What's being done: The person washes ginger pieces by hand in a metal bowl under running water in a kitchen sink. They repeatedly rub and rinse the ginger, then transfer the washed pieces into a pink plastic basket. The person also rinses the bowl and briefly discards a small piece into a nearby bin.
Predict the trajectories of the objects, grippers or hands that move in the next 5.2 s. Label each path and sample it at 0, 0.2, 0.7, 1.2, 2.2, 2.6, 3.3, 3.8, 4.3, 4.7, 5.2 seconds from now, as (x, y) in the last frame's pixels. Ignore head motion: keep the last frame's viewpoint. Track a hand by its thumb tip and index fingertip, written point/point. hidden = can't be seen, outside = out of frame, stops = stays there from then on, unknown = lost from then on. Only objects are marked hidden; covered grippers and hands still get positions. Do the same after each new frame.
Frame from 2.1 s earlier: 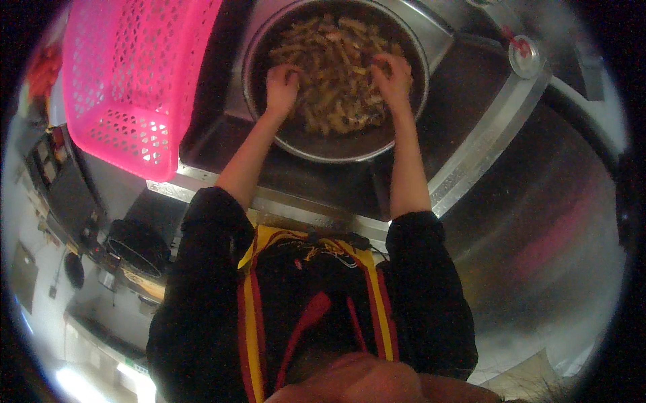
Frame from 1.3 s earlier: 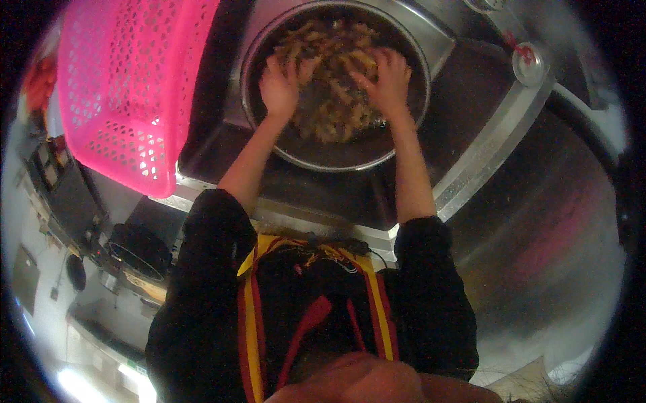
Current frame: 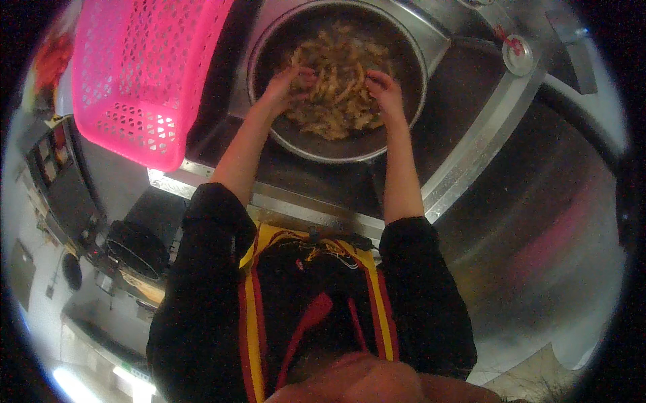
left hand: (300, 66)/(310, 70) (297, 61)/(314, 68) (317, 79)/(323, 75) (317, 101)/(309, 101) (308, 89)/(303, 98) (320, 68)/(306, 40) (319, 69)/(312, 52) (344, 84)/(339, 75) (336, 88)/(338, 80) (335, 95)/(330, 91) (321, 113)/(327, 98)
right hand: (366, 81)/(366, 73) (369, 80)/(371, 74) (319, 90)/(319, 91) (322, 113)/(320, 115) (376, 89)/(389, 81) (343, 68)/(363, 52) (381, 65)/(368, 61) (361, 70)/(353, 64) (337, 85)/(343, 79) (352, 91)/(350, 94) (363, 66)/(374, 71)

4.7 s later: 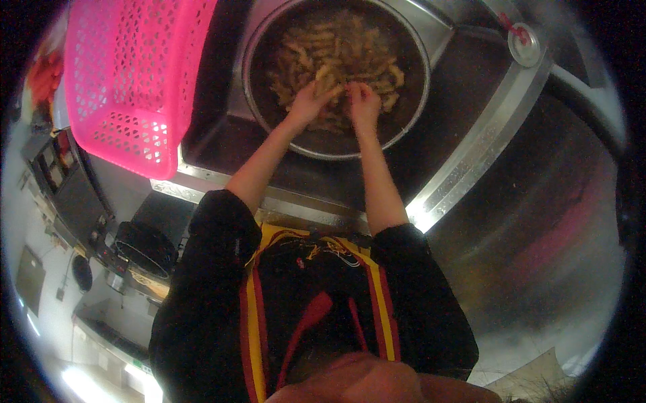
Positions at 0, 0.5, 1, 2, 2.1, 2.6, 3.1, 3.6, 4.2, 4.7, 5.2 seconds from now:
left hand: (334, 91)/(329, 86) (322, 108)/(328, 93) (333, 108)/(334, 94) (327, 90)/(328, 94) (327, 91)/(328, 95) (317, 85)/(308, 68) (312, 65)/(303, 43) (318, 68)/(313, 60) (308, 72)/(276, 53) (322, 73)/(310, 66) (315, 48)/(287, 34)
right hand: (352, 85)/(351, 88) (363, 59)/(374, 63) (358, 68)/(362, 65) (331, 99)/(333, 101) (333, 99)/(334, 100) (363, 56)/(373, 45) (341, 60)/(351, 55) (346, 70)/(358, 63) (364, 67)/(379, 57) (342, 72)/(348, 67) (338, 35)/(346, 26)

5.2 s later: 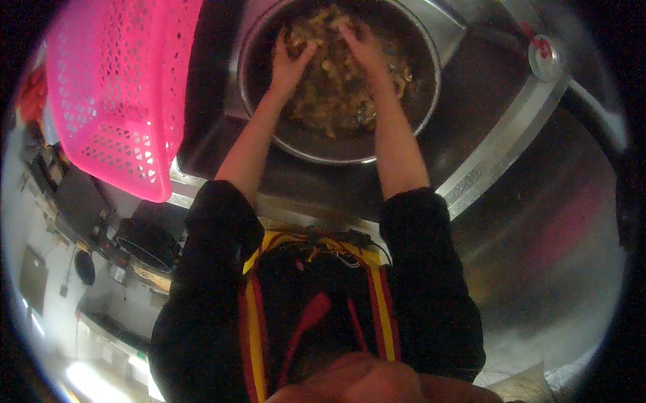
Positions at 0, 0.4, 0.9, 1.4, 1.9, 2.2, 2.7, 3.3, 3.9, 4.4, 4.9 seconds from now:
bunch of ginger pieces: (331, 71) (329, 80) (334, 83) (340, 82) (381, 96) (365, 114) (94, 59) (119, 69) stops
bunch of ginger pieces: hidden hidden hidden hidden (262, 125) (262, 125) (262, 125) (262, 125) (339, 77) (334, 92) (325, 111)
left hand: (315, 46)/(285, 30) (314, 56)/(297, 47) (315, 66)/(303, 57) (326, 74)/(306, 60) (360, 97)/(339, 62) (256, 133)/(267, 28) (72, 80)/(82, 53) (68, 109)/(69, 94) (304, 56)/(299, 43) (321, 60)/(312, 44) (317, 77)/(320, 77)
right hand: (340, 32)/(349, 22) (346, 78)/(360, 58) (356, 68)/(366, 60) (359, 65)/(359, 56) (430, 98)/(410, 70) (498, 155)/(453, 49) unknown

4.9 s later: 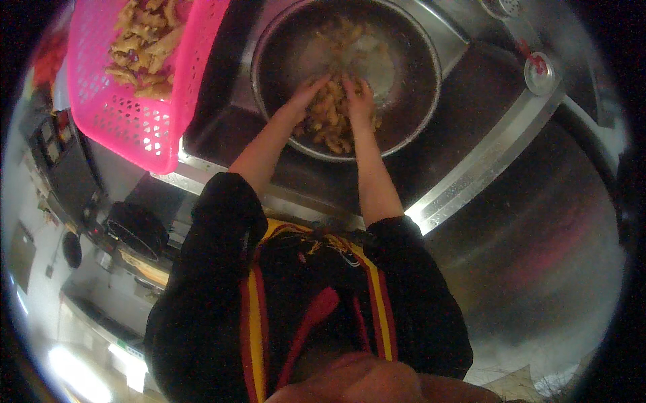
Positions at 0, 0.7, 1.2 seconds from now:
bunch of ginger pieces: (330, 111) (366, 97) (361, 110)
left hand: (327, 77)/(329, 77) (355, 77)/(355, 72) (325, 44)/(346, 13)
right hand: (345, 82)/(353, 76) (384, 77)/(390, 70) (433, 61)/(455, 24)

